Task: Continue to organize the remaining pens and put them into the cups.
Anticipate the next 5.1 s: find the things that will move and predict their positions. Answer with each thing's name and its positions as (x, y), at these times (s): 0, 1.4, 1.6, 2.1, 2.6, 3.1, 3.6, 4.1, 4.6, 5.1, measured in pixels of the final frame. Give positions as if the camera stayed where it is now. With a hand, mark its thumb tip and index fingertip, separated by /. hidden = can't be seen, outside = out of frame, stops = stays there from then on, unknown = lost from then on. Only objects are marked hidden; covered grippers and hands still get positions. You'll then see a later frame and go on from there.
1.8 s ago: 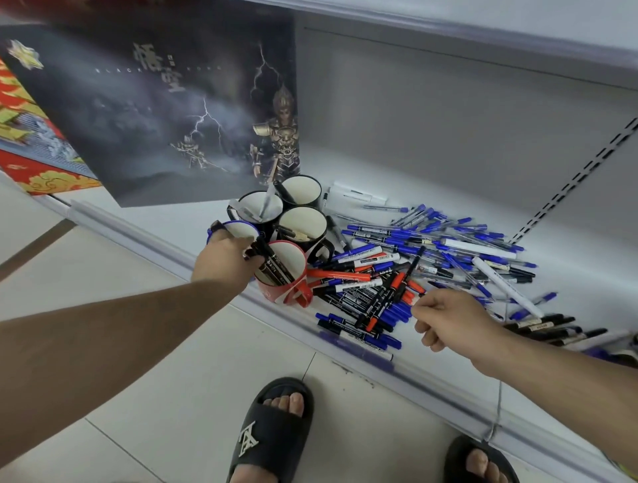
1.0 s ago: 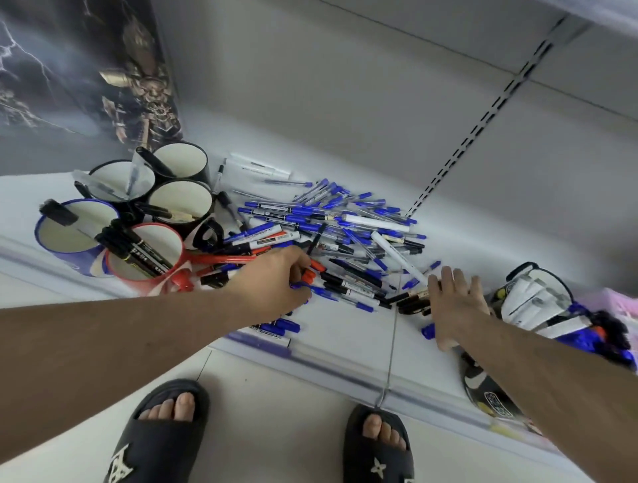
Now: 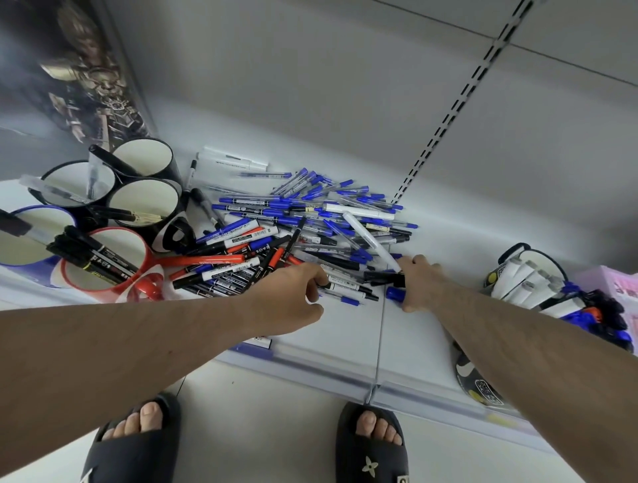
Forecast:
thick black marker: hidden (391, 179) (405, 178) (400, 196) (375, 221) (421, 263) (455, 273) (429, 286) (403, 307) (389, 289)
thick blue marker: (397, 294) (366, 256) (363, 255) (357, 270) (321, 295) (364, 324) (401, 335) (372, 320) (352, 308) (315, 296)
thick white marker: hidden hidden hidden (268, 304) (294, 279) (349, 308) (343, 330) (337, 351) (318, 346) (283, 336)
black and cream pen: hidden hidden hidden hidden hidden hidden hidden (406, 283) (390, 265) (350, 253)
black and cream pen: hidden (355, 277) (346, 274) (338, 279) (304, 295) (347, 327) (390, 341) (358, 331) (336, 321) (300, 311)
clear blue ballpoint pen: hidden hidden hidden hidden hidden hidden hidden (414, 282) (397, 269) (358, 256)
left hand: (321, 302)/(329, 283) (302, 308)/(305, 279) (328, 323)/(333, 270) (302, 291)/(295, 298) (336, 303)/(319, 273) (393, 337)/(379, 312) (427, 346)/(423, 337) (396, 331)/(388, 323) (375, 312)/(379, 310) (338, 300)/(343, 297)
right hand: (398, 308)/(400, 266) (343, 245)/(351, 242) (336, 241)/(346, 236) (334, 248)/(340, 247) (302, 254)/(299, 262) (352, 283)/(345, 290) (430, 277)/(400, 313) (435, 291)/(412, 313) (400, 313)/(404, 293) (382, 279)/(382, 283)

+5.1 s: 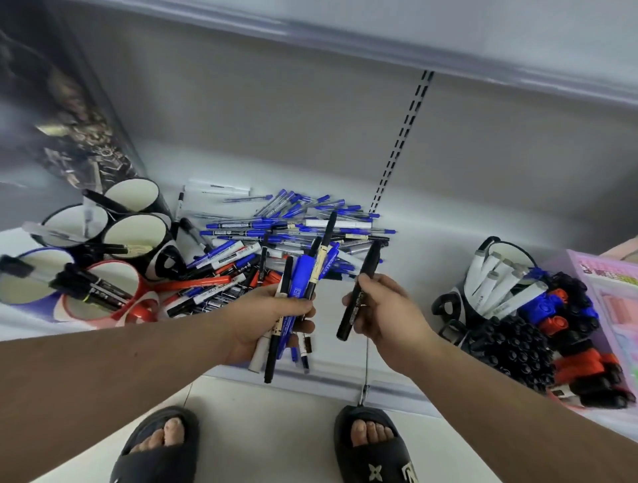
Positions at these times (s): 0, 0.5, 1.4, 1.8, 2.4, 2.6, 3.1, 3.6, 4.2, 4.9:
thick black marker: (359, 290) (223, 256) (128, 197) (129, 207) (129, 207) (129, 207) (129, 207) (129, 207) (129, 207) hidden
thick blue marker: (293, 304) (156, 288) (64, 291) (123, 284) (180, 300) (192, 297) (199, 306) (205, 277) (174, 299) (66, 313)
thick white marker: (265, 344) (132, 349) (52, 338) (100, 337) (145, 359) (158, 353) (158, 357) (181, 307) (144, 321) (55, 341)
black and cream pen: (320, 261) (158, 239) (55, 240) (115, 237) (286, 229) (306, 261) (288, 260) (258, 262) (212, 294) (85, 206)
black and cream pen: hidden hidden (54, 244) (122, 230) (200, 244) (213, 244) (241, 245) (257, 263) (214, 294) (95, 206)
black and cream pen: (279, 319) (145, 313) (59, 320) (112, 315) (162, 326) (176, 322) (177, 330) (191, 310) (151, 341) (72, 341)
clear blue ballpoint pen: (328, 263) (179, 237) (82, 241) (150, 239) (224, 262) (227, 251) (231, 257) (220, 232) (190, 250) (45, 261)
left hand: (313, 305)/(318, 302) (177, 286)/(182, 282) (91, 289)/(82, 284) (149, 292)/(140, 284) (194, 317)/(221, 300) (206, 313)/(240, 289) (211, 324)/(247, 300) (229, 279)/(232, 279) (196, 321)/(196, 304) (93, 308)/(83, 303)
right hand: (352, 281)/(352, 285) (217, 238)/(218, 193) (140, 204)/(136, 187) (119, 177)/(132, 196) (304, 180)/(283, 184) (279, 212)/(261, 216) (274, 189)/(265, 207) (259, 190)/(260, 220) (222, 253)/(220, 254) (129, 168)/(112, 165)

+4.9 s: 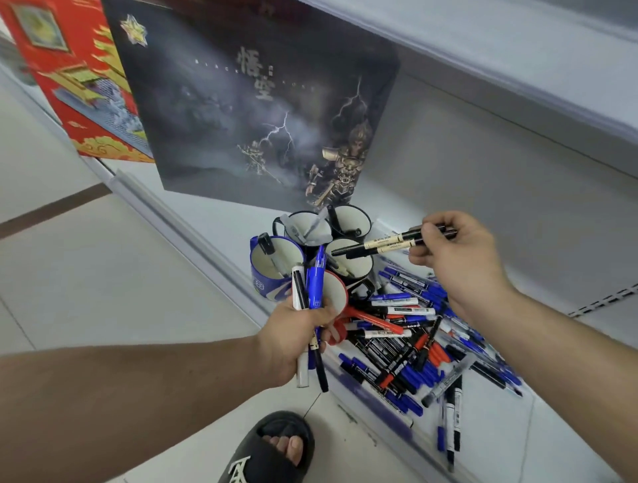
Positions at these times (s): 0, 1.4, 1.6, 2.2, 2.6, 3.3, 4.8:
thick blue marker: (315, 309) (358, 324) (402, 344) (490, 370) outside outside outside
thick white marker: (300, 327) (340, 334) (380, 353) (470, 375) outside outside outside
black and cream pen: (397, 245) (349, 271) (349, 271) (349, 271) hidden hidden hidden
black and cream pen: (311, 334) (346, 344) (385, 365) (481, 387) outside outside outside
clear blue ballpoint pen: (320, 262) (395, 290) (447, 317) (624, 358) outside outside hidden
left hand: (334, 315)/(330, 307) (381, 338)/(391, 324) (427, 365)/(437, 349) (515, 379)/(530, 377) outside outside outside
right hand: (427, 225)/(423, 220) (410, 307)/(389, 271) (444, 305)/(442, 284) outside outside outside outside

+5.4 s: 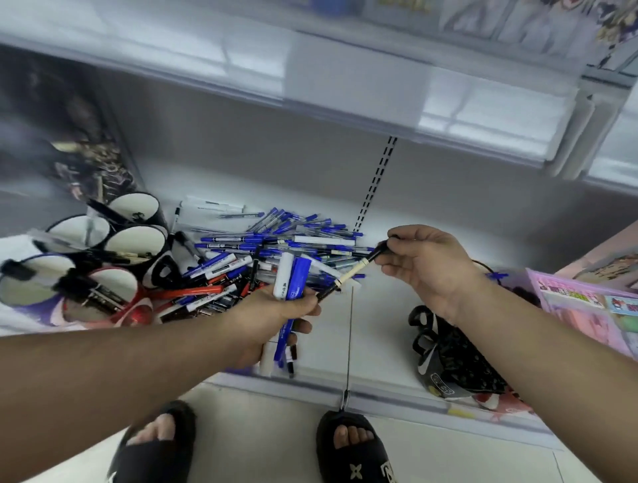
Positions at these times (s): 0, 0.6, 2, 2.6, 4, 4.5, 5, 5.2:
thick blue marker: (291, 307) (132, 335) (69, 337) (93, 320) (241, 308) (404, 307) (440, 308) (461, 313)
thick white marker: (276, 311) (114, 348) (50, 353) (72, 332) (300, 238) (515, 283) (468, 298) hidden
black and cream pen: (351, 272) (174, 240) (87, 258) (116, 255) hidden hidden hidden hidden
left hand: (315, 301)/(316, 299) (146, 337)/(151, 318) (64, 349)/(88, 319) (88, 337)/(117, 300) (268, 301)/(270, 302) (411, 313)/(421, 306) (444, 326)/(452, 307) (460, 336)/(467, 310)
right hand: (388, 245)/(387, 236) (217, 213)/(209, 202) (98, 218)/(82, 208) (125, 256)/(126, 255) (344, 197)/(336, 190) (558, 260)/(552, 237) (484, 296)/(480, 303) (492, 272)/(482, 279)

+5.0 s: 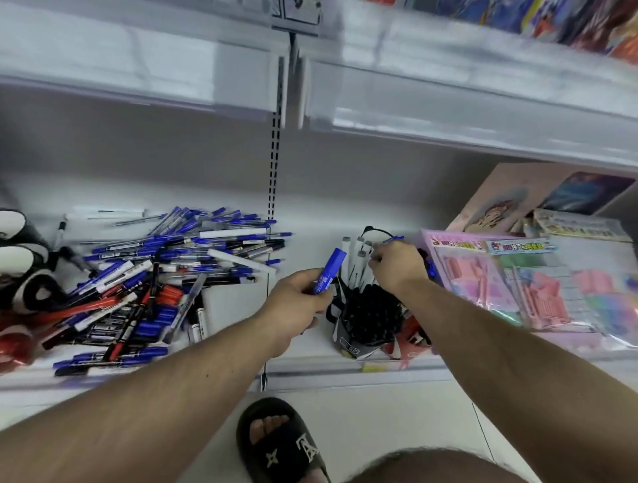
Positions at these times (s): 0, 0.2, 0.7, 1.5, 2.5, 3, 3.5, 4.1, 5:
thick blue marker: (325, 276) (346, 277) (470, 238) (430, 261) (401, 273) hidden hidden hidden hidden
bunch of white markers and pens: hidden hidden hidden hidden hidden (216, 254) (222, 258) (204, 272) (239, 275)
left hand: (330, 292)/(335, 273) (346, 298)/(352, 273) (374, 269)/(365, 258) (362, 275)/(358, 271) (359, 290)/(358, 282) (282, 282)/(284, 269) (171, 278)/(175, 261) (150, 293)/(154, 280) (167, 309)/(169, 298)
right hand: (377, 259)/(376, 266) (366, 234)/(362, 242) (496, 220)/(502, 200) (451, 243)/(453, 226) (396, 275)/(426, 256) (271, 253)/(284, 227) (235, 290)/(245, 258) (210, 306)/(228, 259) (234, 294)/(240, 273)

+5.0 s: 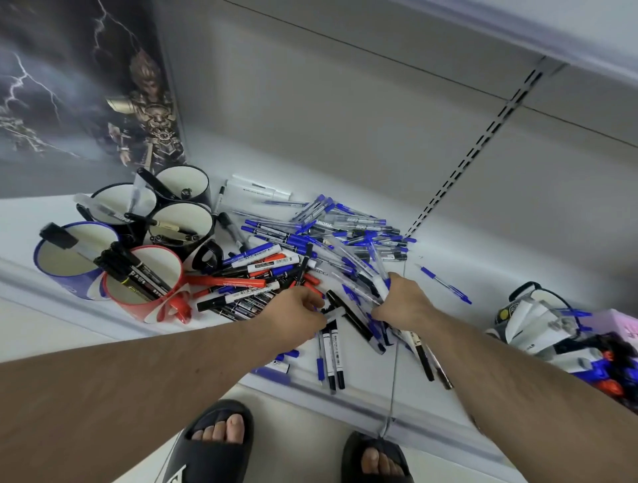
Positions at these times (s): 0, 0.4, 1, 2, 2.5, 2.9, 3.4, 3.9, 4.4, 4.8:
bunch of white markers and pens: (389, 299) (403, 286) (355, 295) (402, 290) (330, 307) (352, 279) (338, 286) (379, 302) (346, 291) (331, 290)
bunch of black and clear pens: hidden hidden (311, 349) (304, 294) (270, 227) (299, 231) (300, 236) (285, 240) (318, 276) (313, 265)
left hand: (323, 317)/(325, 305) (361, 307)/(352, 305) (355, 333)/(350, 332) (329, 277)/(326, 282) (296, 216)/(287, 217) (335, 220)/(324, 236) (330, 238)/(325, 243) (309, 241)/(305, 242) (358, 255)/(361, 288) (355, 259)/(352, 279)
right hand: (372, 314)/(380, 292) (384, 271)/(391, 267) (339, 278)/(339, 281) (388, 271)/(392, 269) (321, 273)/(328, 271) (327, 281)/(334, 266) (316, 298)/(328, 273) (364, 261)/(362, 263) (350, 249)/(344, 254) (334, 241)/(330, 248)

